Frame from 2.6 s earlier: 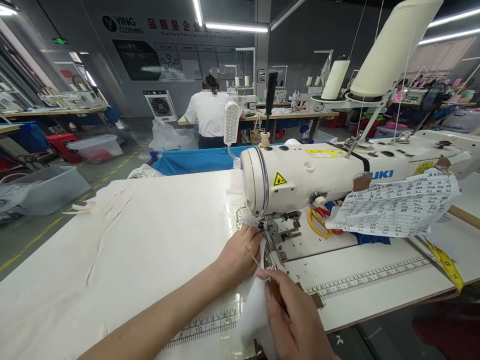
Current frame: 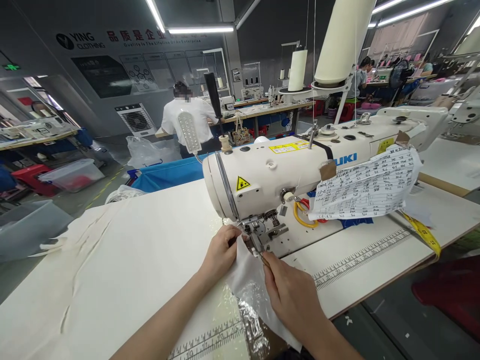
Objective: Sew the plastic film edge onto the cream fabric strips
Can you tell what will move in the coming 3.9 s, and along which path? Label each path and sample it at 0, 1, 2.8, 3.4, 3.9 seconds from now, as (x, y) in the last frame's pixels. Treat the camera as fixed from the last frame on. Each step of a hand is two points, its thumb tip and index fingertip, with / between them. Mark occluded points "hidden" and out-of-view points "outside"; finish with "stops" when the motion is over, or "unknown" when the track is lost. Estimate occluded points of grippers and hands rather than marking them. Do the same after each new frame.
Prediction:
wooden-handled awl: (264, 260) (262, 259) (286, 314) (282, 300) (277, 296)
sheer white fabric piece: (251, 280) (249, 279) (263, 308) (265, 308) (266, 297)
left hand: (243, 235)/(244, 242) (240, 238)/(243, 240) (246, 262)/(253, 241) (248, 265)/(253, 241) (252, 271)/(257, 248)
right hand: (269, 266)/(261, 255) (268, 264)/(260, 253) (295, 327)/(279, 302) (291, 311)/(276, 293) (285, 304)/(270, 287)

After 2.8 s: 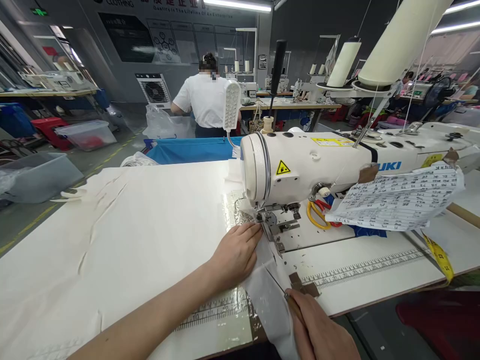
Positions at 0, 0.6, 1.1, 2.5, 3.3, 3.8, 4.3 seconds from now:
wooden-handled awl: (291, 302) (288, 289) (284, 284) (302, 278) (310, 280) (310, 280) (311, 287)
sheer white fabric piece: (269, 292) (271, 293) (273, 283) (263, 263) (249, 222) (246, 218) (243, 211)
left hand: (256, 247)/(264, 229) (257, 250)/(264, 230) (261, 257)/(267, 237) (262, 254)/(267, 238) (265, 258)/(269, 239) (264, 259)/(268, 238) (263, 251)/(265, 234)
right hand: (299, 315)/(286, 290) (296, 301)/(283, 282) (292, 293)/(278, 275) (297, 282)/(289, 270) (299, 276)/(293, 269) (299, 277)/(293, 268) (299, 280)/(292, 268)

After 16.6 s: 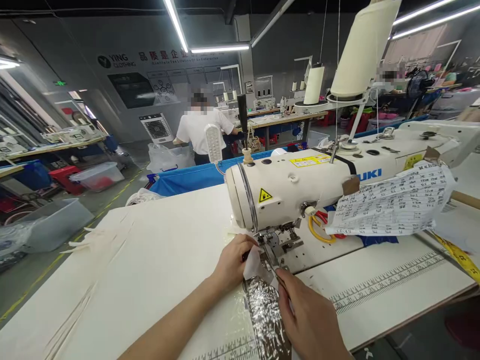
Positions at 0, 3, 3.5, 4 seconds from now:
wooden-handled awl: (280, 279) hidden hidden (297, 307)
sheer white fabric piece: (257, 266) (294, 334) (295, 351) (282, 337)
left hand: (257, 251)/(261, 254) (250, 271)/(267, 255) (253, 262)/(267, 255) (253, 261)/(266, 256)

